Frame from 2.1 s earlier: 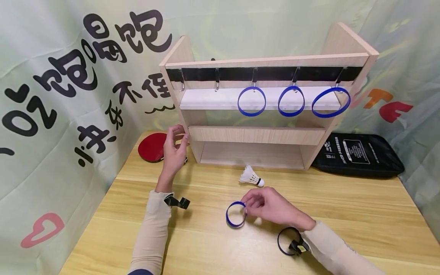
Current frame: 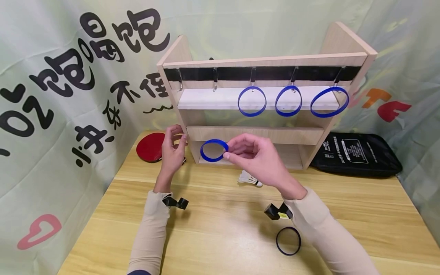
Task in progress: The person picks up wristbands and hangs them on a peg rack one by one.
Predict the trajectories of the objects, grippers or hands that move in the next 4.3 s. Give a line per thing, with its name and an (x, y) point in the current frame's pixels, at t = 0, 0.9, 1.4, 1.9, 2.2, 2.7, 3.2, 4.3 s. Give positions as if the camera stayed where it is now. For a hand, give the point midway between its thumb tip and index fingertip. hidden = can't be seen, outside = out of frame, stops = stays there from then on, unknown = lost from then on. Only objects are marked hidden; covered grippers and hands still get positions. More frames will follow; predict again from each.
blue silicone wristband: (214, 150) (212, 108) (218, 97) (221, 99) (222, 100) (215, 100) stops
right hand: (230, 153) (228, 113) (231, 104) (234, 106) (236, 109) (238, 116) (244, 126) (256, 157)

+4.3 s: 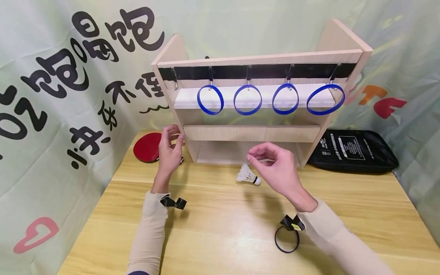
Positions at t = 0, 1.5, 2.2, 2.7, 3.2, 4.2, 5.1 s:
blue silicone wristband: (287, 239) (287, 239) (288, 240) (284, 239) (269, 229) (231, 202) (196, 155)
right hand: (253, 156) (279, 217) (286, 230) (287, 229) (277, 220) (244, 199) (213, 155)

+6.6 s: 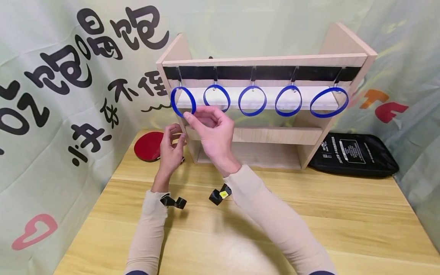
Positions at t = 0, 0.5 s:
right hand: (193, 112) (197, 122)

